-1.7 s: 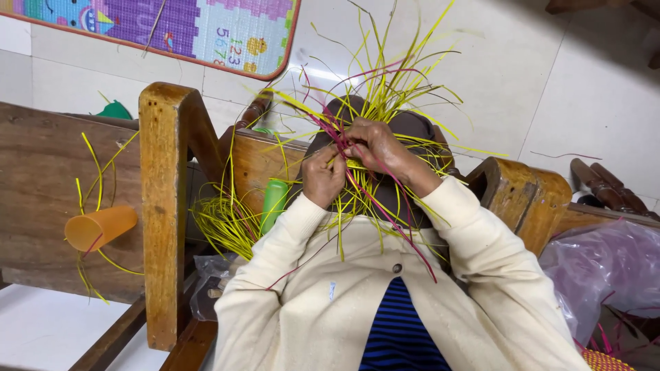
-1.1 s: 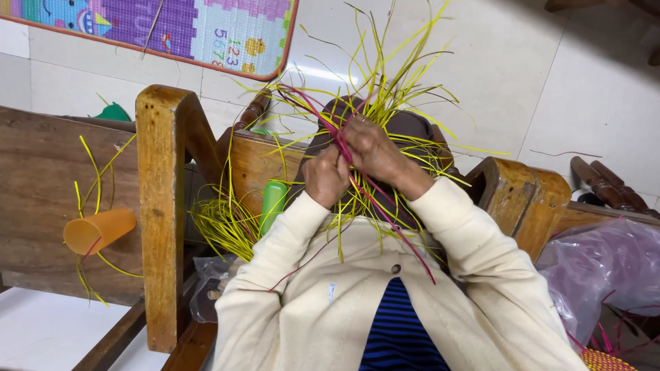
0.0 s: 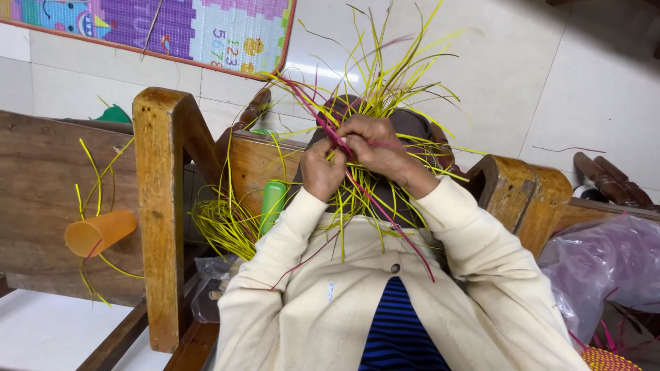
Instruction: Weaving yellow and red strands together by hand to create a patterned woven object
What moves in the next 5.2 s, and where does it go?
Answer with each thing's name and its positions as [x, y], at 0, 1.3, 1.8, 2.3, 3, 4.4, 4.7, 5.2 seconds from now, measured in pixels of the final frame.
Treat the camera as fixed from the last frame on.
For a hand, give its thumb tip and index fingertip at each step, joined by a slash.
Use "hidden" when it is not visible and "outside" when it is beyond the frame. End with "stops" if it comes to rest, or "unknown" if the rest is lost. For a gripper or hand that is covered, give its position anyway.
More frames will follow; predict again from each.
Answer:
left hand: [337, 148]/[341, 149] [345, 149]/[342, 154] [342, 136]/[342, 146] [330, 136]/[333, 152] [330, 158]/[333, 156] [333, 152]/[337, 149] [332, 151]/[335, 149] [328, 153]/[322, 145]
right hand: [345, 137]/[337, 139] [344, 157]/[344, 155] [350, 164]/[359, 158] [360, 177]/[359, 183] [338, 157]/[338, 154] [339, 135]/[330, 139] [333, 142]/[330, 135] [339, 153]/[335, 149]

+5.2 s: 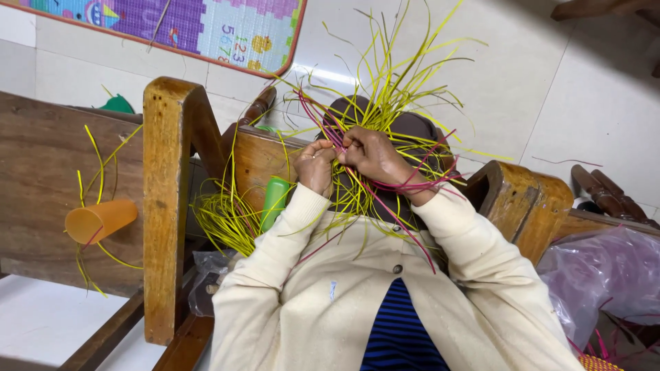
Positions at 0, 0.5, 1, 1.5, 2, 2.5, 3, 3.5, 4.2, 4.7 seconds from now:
left hand: [333, 151]/[327, 143] [337, 157]/[337, 150] [331, 145]/[332, 151] [335, 140]/[331, 144] [338, 145]/[340, 146] [338, 141]/[342, 141] [343, 143]/[343, 153] [339, 149]/[339, 155] [347, 144]/[350, 138] [348, 139]/[347, 138]
right hand: [346, 151]/[342, 147] [351, 161]/[346, 149] [340, 156]/[339, 153] [344, 149]/[331, 150] [344, 149]/[333, 148] [369, 159]/[365, 159] [376, 199]/[378, 203] [350, 176]/[354, 167] [351, 178]/[358, 172] [356, 166]/[356, 134]

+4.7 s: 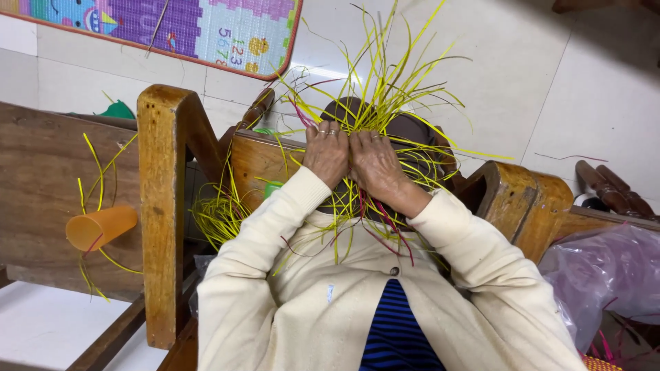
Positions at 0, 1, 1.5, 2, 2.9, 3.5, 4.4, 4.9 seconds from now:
left hand: [345, 143]/[344, 142] [310, 172]/[307, 170] [314, 165]/[306, 152] [330, 152]/[330, 155] [331, 164]/[339, 162] [331, 162]/[337, 159] [338, 158]/[342, 159] [333, 156]/[337, 153]
right hand: [353, 170]/[353, 138] [347, 176]/[352, 137] [349, 179]/[353, 140] [351, 176]/[355, 137] [340, 163]/[335, 159] [348, 189]/[349, 195] [355, 162]/[354, 169] [344, 156]/[341, 154]

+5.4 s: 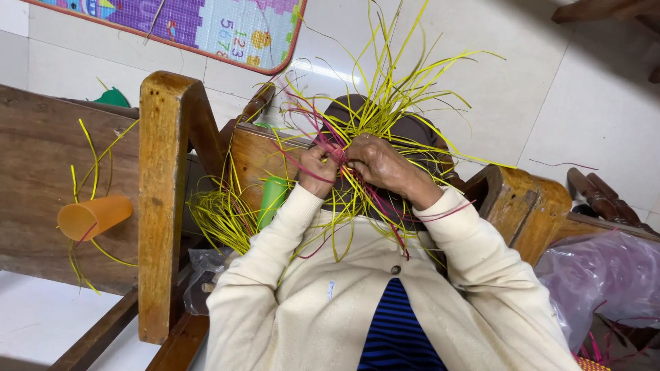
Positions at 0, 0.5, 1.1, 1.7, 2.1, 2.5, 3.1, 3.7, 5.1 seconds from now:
left hand: [338, 150]/[343, 150] [336, 152]/[343, 149] [342, 145]/[347, 151] [343, 153]/[345, 155] [346, 148]/[350, 146] [345, 148]/[351, 151] [350, 146]/[347, 153] [349, 143]/[352, 150] [358, 143]/[360, 143]
right hand: [349, 163]/[345, 163] [339, 150]/[338, 149] [361, 154]/[362, 163] [347, 152]/[345, 153] [352, 146]/[348, 142] [367, 148]/[367, 158] [356, 132]/[350, 145] [358, 151]/[355, 151] [366, 128]/[362, 131]

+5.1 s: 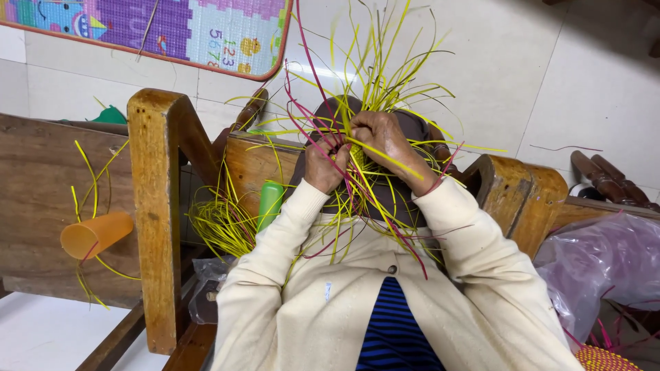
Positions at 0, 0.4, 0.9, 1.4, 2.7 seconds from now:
right hand: [354, 129]/[350, 132] [367, 143]/[365, 149] [355, 138]/[356, 144] [378, 139]/[379, 150] [348, 131]/[346, 135]

